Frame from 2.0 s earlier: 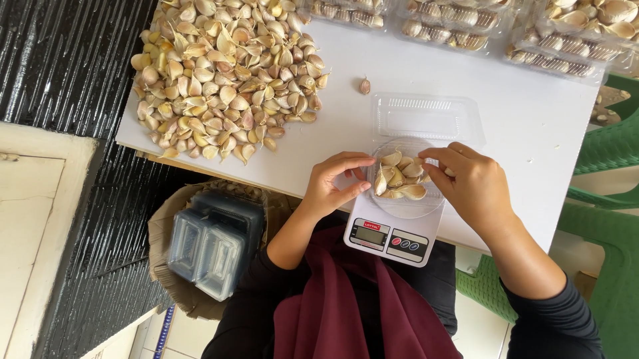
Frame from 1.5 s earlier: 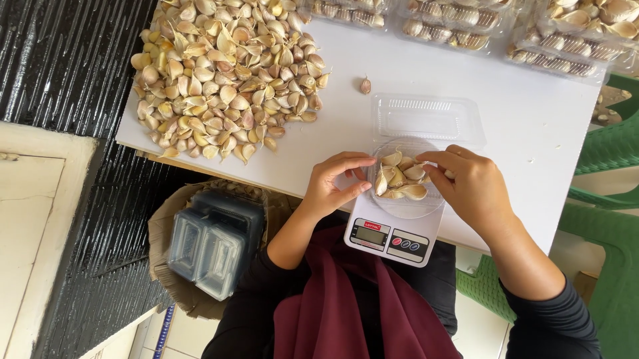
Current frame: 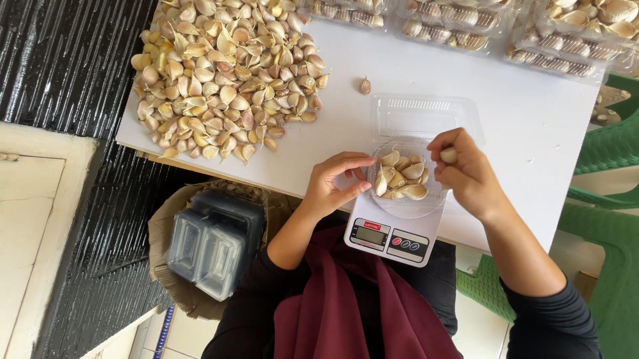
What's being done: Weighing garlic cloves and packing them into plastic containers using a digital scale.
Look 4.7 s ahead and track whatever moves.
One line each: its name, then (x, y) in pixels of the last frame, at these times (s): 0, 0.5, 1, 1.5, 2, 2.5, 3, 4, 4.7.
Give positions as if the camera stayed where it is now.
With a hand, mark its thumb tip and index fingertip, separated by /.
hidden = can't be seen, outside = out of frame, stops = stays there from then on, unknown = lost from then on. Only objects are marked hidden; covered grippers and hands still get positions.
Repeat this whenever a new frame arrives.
small brownish garlic clove: hidden (444, 178) (436, 178) (437, 193) (432, 186) (435, 189) (431, 191) hidden hidden
white garlic clove: (449, 155) (473, 176) (468, 180) (464, 184) (460, 188) (460, 188) (462, 188) (435, 175) (429, 176)
right hand: (448, 173)/(431, 150) (450, 180)/(448, 166) (443, 190)/(435, 182) (450, 193)/(435, 195) (432, 197)/(430, 179) (432, 197)/(440, 186) (440, 188)/(439, 184) (437, 186)/(439, 170) (436, 177)/(438, 174)

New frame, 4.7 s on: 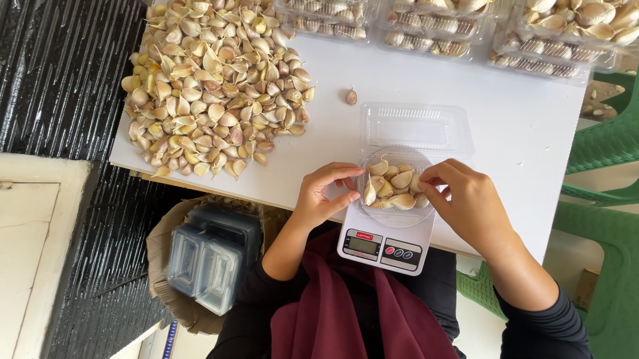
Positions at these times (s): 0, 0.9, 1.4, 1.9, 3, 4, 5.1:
small handful of garlic cloves: hidden hidden hidden hidden (283, 77) (334, 89) hidden
left hand: (360, 194)/(361, 173) (358, 194)/(361, 174) (354, 192)/(356, 171) (323, 169)/(320, 150) (285, 153)/(285, 146) (290, 155)/(293, 148) (382, 135)/(390, 130)
right hand: (424, 184)/(425, 182) (423, 200)/(419, 182) (422, 203)/(419, 182) (330, 152)/(323, 128) (283, 112)/(271, 90) (315, 67)/(313, 76) (435, 172)/(435, 168)

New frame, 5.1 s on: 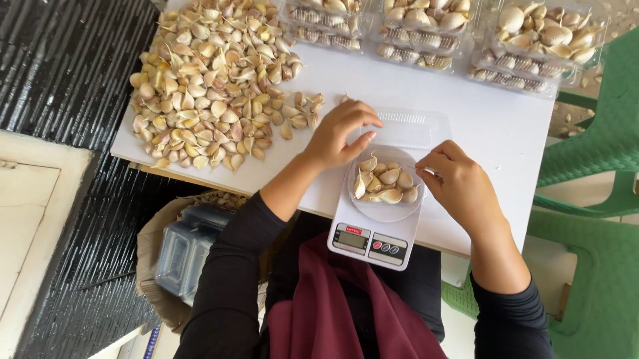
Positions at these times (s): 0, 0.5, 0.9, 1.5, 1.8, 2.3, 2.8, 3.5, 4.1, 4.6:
small handful of garlic cloves: hidden hidden (439, 160) (454, 154) (462, 151) (458, 161) (459, 154) (439, 163) (446, 161) (442, 168)
yellow-brown garlic clove: hidden hidden hidden hidden (431, 171) (431, 170) (432, 169) (417, 166) stops
left hand: (375, 132)/(382, 128) (360, 128)/(366, 122) (362, 129)/(368, 125) (364, 130)/(370, 128) (362, 130)/(364, 127) stops
right hand: (422, 170)/(422, 166) (418, 171)/(418, 170) (422, 158)/(417, 157) (407, 157)/(404, 153) (438, 154)/(439, 153) (434, 168)/(428, 160) (436, 157)/(438, 156) (416, 155)/(422, 159) (418, 166)/(438, 163) (429, 173)/(412, 163)

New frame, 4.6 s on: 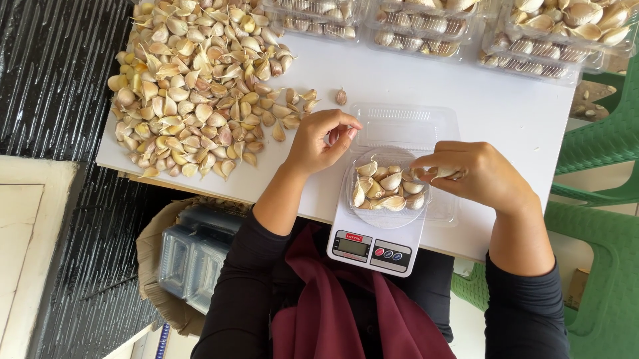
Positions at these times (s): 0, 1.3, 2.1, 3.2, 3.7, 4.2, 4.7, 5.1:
small handful of garlic cloves: (446, 172) (436, 169) (417, 176) hidden (439, 166) (434, 179) hidden hidden
right hand: (431, 176)/(412, 167) (413, 177)/(420, 166) (403, 184)/(401, 170) (405, 168)/(406, 168) (426, 176)/(421, 166) (428, 190)/(420, 183) (442, 182)/(437, 193) (430, 205)/(432, 192)

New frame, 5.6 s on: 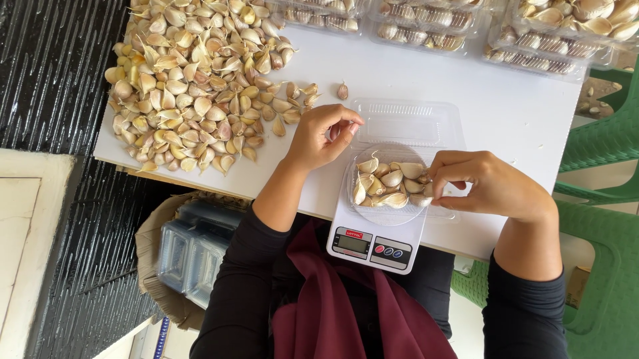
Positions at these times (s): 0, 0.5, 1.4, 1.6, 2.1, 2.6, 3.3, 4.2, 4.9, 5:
large handful of garlic cloves: hidden hidden hidden hidden hidden hidden (219, 67) (232, 77) (276, 57) (297, 67)
left hand: (354, 124)/(360, 126) (354, 124)/(360, 126) (354, 124)/(359, 127) (351, 125)/(356, 126) (312, 101)/(320, 104) (212, 99)/(197, 92) (198, 112)/(182, 105) (206, 110)/(190, 102) (255, 87)/(224, 67) (282, 90)/(255, 60)
right hand: (433, 199)/(432, 202) (435, 199)/(426, 188) (435, 197)/(431, 188) (433, 196)/(432, 190) (417, 169)/(412, 162) (222, 102)/(190, 82) (244, 104)/(206, 80) (240, 96)/(223, 80) (261, 61)/(255, 43) (286, 67)/(283, 50)

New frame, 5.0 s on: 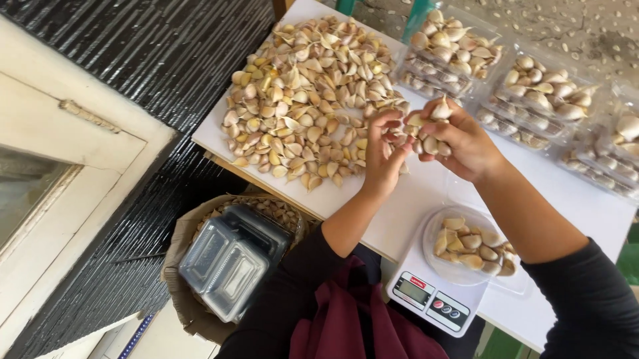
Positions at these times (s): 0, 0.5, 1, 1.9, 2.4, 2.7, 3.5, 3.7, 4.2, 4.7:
large handful of garlic cloves: (430, 130) (523, 205) (547, 219) (565, 246) (565, 236) (565, 234) (568, 236) (569, 236) (568, 239) (563, 255)
left hand: (412, 143)/(398, 113) (505, 207)/(509, 179) (540, 221)/(547, 195) (457, 215)/(457, 190) (520, 275)/(539, 279) (518, 267)/(522, 273) (501, 274)/(511, 282) (498, 277)/(507, 286) (502, 276)/(505, 273) (550, 273)/(543, 226)
right hand: (422, 127)/(422, 113) (521, 202)/(520, 188) (552, 214)/(547, 203) (570, 250)/(557, 236) (570, 236)/(564, 225) (575, 232)/(561, 221) (577, 234)/(562, 224) (578, 235)/(563, 224) (576, 238)/(561, 227) (561, 264)/(551, 245)

